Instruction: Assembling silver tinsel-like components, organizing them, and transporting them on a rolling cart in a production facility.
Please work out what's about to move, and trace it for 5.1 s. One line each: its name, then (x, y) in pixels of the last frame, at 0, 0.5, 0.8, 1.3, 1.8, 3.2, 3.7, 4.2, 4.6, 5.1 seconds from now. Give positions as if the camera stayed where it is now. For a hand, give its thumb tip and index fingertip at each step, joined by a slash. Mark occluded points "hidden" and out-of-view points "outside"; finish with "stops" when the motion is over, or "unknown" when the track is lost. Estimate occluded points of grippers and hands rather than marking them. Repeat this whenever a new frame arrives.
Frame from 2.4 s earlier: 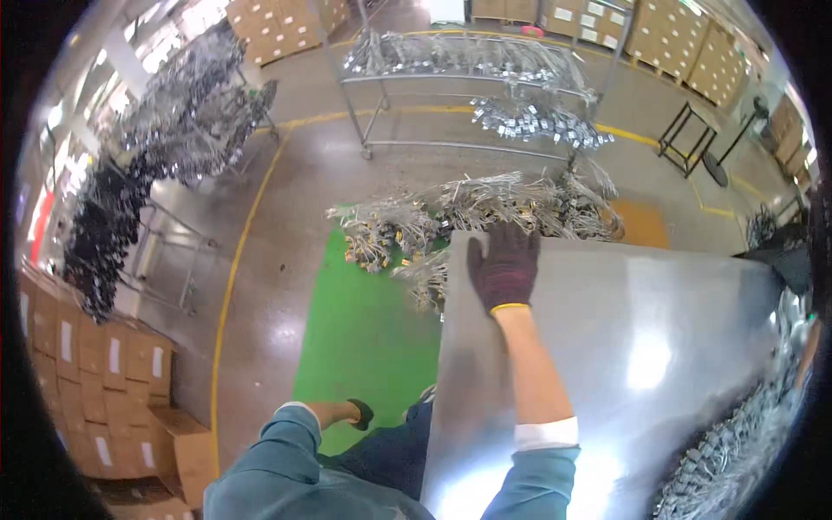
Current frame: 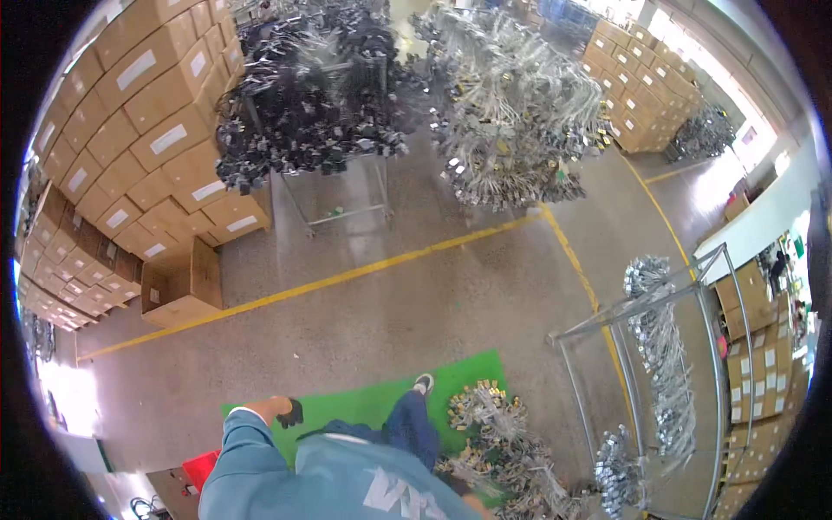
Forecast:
left hand: (305, 426)/(306, 428) (392, 282)/(395, 280) (391, 253)/(386, 255) (537, 185)/(538, 188) (622, 176)/(622, 179) (680, 164)/(678, 164) (697, 185)/(697, 187) (723, 224)/(723, 229) (739, 247)/(739, 252) (748, 279)/(754, 285)
right hand: (456, 467)/(461, 460) (527, 357)/(526, 358) (511, 334)/(515, 334) (548, 279)/(555, 275) (610, 232)/(613, 245) (672, 219)/(671, 221) (670, 220)/(664, 225) (676, 206)/(671, 211) (674, 210)/(676, 216) (675, 218)/(672, 222)

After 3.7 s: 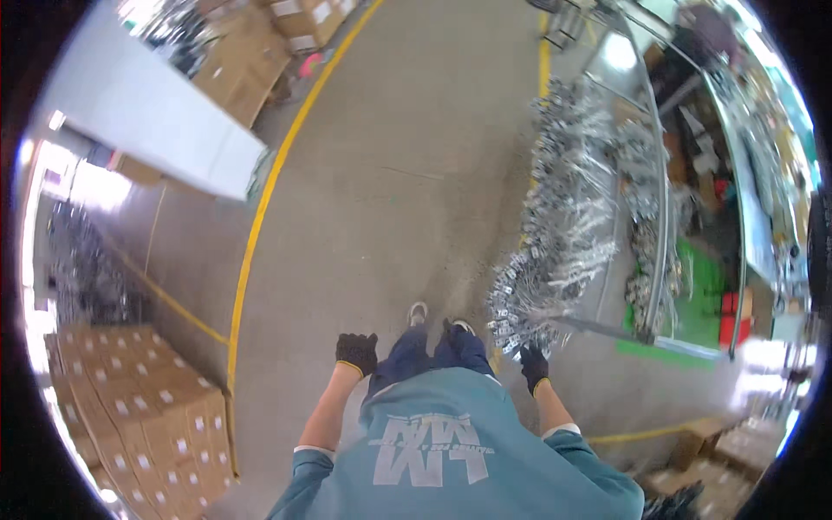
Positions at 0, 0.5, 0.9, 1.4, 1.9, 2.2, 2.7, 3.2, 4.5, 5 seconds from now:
left hand: (377, 352)/(373, 343) (468, 249)/(484, 242) (566, 187)/(585, 187) (662, 158)/(698, 155) (652, 157)/(651, 147) (647, 157)/(641, 143) (651, 150)/(654, 139) (652, 131)/(661, 136) (665, 137)/(671, 149) (663, 133)/(668, 148)
right hand: (521, 351)/(524, 347) (506, 370)/(507, 362) (491, 355)/(498, 344) (492, 339)/(498, 335) (456, 291)/(466, 285) (487, 286)/(488, 285) (562, 269)/(569, 282) (591, 262)/(606, 269) (577, 283)/(575, 290) (574, 282)/(570, 284)

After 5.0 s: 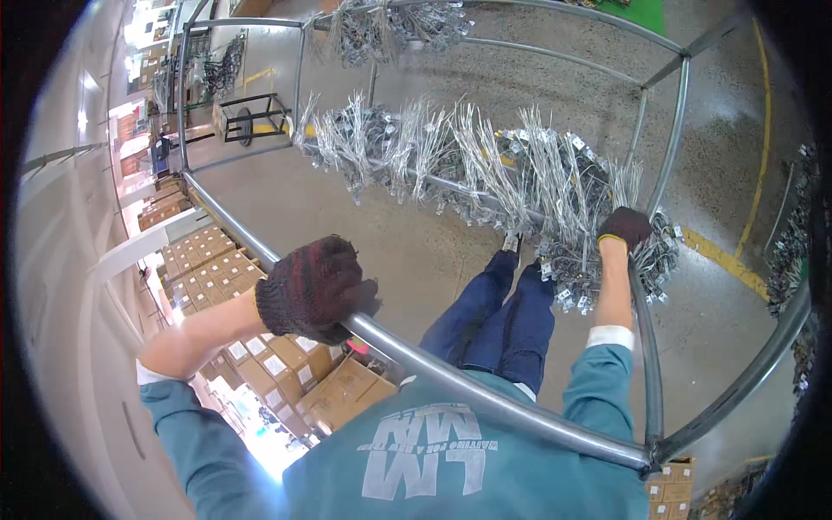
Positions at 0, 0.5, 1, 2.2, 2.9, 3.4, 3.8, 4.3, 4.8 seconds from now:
large bundle of silver cables with connectors: (619, 244) (619, 242) (608, 238) (620, 274) (604, 317) (592, 345) (581, 370) (590, 365) (614, 352)
small bundle of silver cables with connectors: (556, 182) (556, 182) (556, 182) (556, 182) (556, 182) (556, 182) (569, 192) (557, 195) (552, 247)
left hand: (349, 321)/(367, 297) (348, 319)/(367, 293) (351, 311)/(368, 290) (372, 302)/(370, 288) (387, 281)/(391, 269) (535, 253)/(523, 219) (572, 193)/(547, 173) (573, 205)/(571, 210) (561, 251)/(564, 261)
right hand: (619, 217)/(620, 220) (613, 206)/(619, 207) (606, 195)/(619, 197) (614, 305)/(614, 306) (582, 356)/(585, 354) (576, 389)/(573, 386) (565, 395)/(566, 389) (563, 401)/(568, 395) (582, 394)/(585, 387)

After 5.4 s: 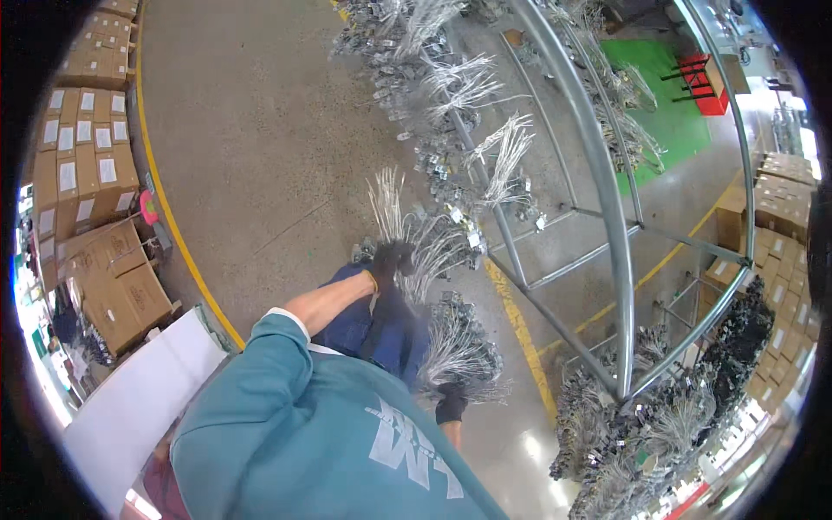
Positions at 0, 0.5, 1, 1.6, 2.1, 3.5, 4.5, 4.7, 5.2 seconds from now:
large bundle of silver cables with connectors: (458, 351) (416, 372) (390, 403) (397, 433) (420, 440) (619, 393) hidden hidden (754, 251)
small bundle of silver cables with connectors: (416, 244) (316, 219) (238, 275) (367, 291) (455, 315) (657, 289) (729, 196) (725, 181) (721, 146)
left hand: (410, 246)/(403, 258) (289, 215)/(289, 224) (246, 290)/(240, 278) (351, 292)/(349, 301) (464, 334)/(461, 333) (666, 296)/(670, 291) (744, 189)/(742, 190) (740, 173)/(739, 175) (734, 140)/(733, 143)
right hand: (443, 385)/(452, 375) (406, 385)/(410, 376) (366, 378)/(371, 368) (390, 411)/(397, 402) (435, 435)/(439, 433) (620, 380)/(627, 385) (718, 291)/(723, 299) (736, 272)/(742, 278) (748, 239)/(754, 239)

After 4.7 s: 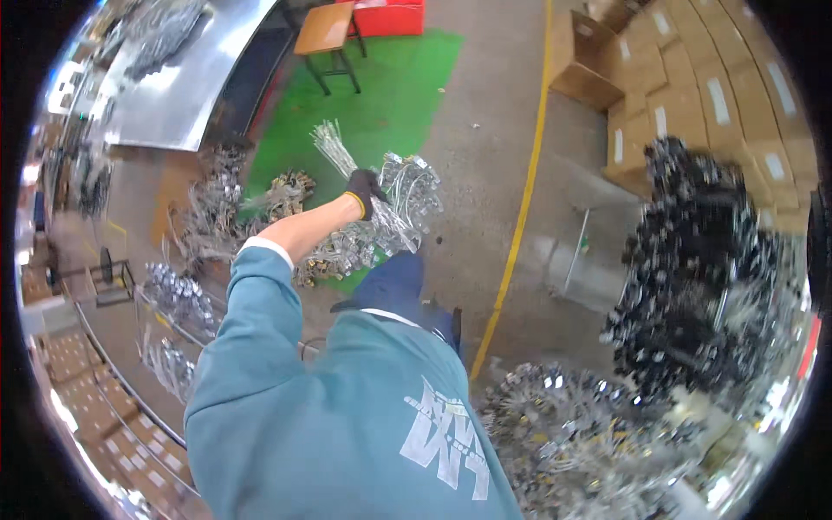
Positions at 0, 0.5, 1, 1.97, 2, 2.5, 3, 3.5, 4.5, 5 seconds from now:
large bundle of silver cables with connectors: hidden (521, 243) (534, 116) (382, 105) (377, 108) (357, 157) (361, 138) stops
small bundle of silver cables with connectors: (393, 198) (353, 153) (324, 164) (414, 202) (411, 203) (400, 211) (413, 192) stops
left hand: (377, 171)/(380, 176) (334, 144)/(338, 150) (309, 171)/(315, 171) (432, 210)/(427, 209) (434, 216)/(428, 214) (415, 195)/(403, 196) (432, 161)/(429, 166) (434, 52)/(430, 54) (249, 25)/(236, 29) (220, 30)/(211, 32)
right hand: (469, 350)/(489, 350) (496, 232)/(509, 214) (553, 140)/(555, 140) (405, 95)/(390, 96) (398, 104)/(384, 105) (365, 148)/(354, 150) (397, 76)/(382, 81) outside outside outside/(216, 3)

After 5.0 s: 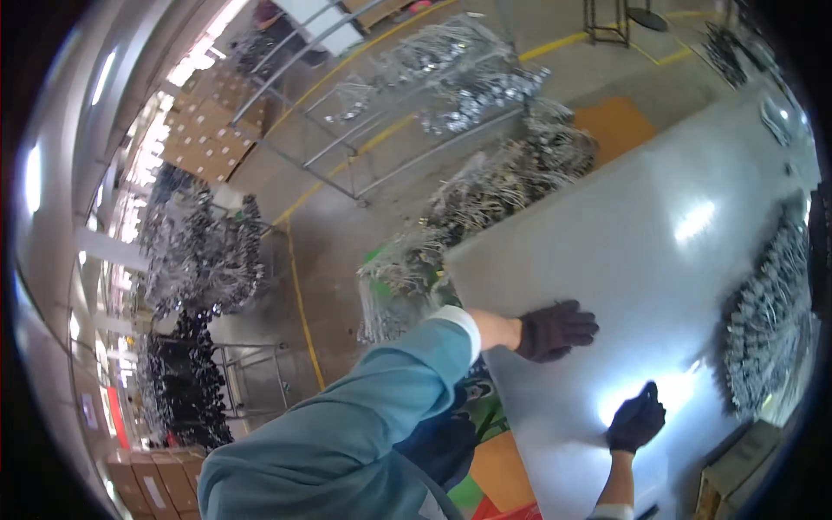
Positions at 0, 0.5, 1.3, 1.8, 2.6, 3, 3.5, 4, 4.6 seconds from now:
left hand: (568, 352)/(593, 341) (568, 357)/(595, 344) (571, 353)/(596, 340) (581, 352)/(603, 344) (580, 352)/(599, 346) (580, 359)/(598, 357) (544, 393)/(560, 391) (480, 424)/(491, 418) (428, 393)/(434, 382)
right hand: (643, 396)/(655, 384) (648, 400)/(658, 385) (676, 375)/(678, 358) (720, 339)/(720, 329) (707, 345)/(712, 338) (703, 354)/(708, 347) (650, 402)/(653, 399) (515, 448)/(520, 444) (455, 389)/(458, 382)

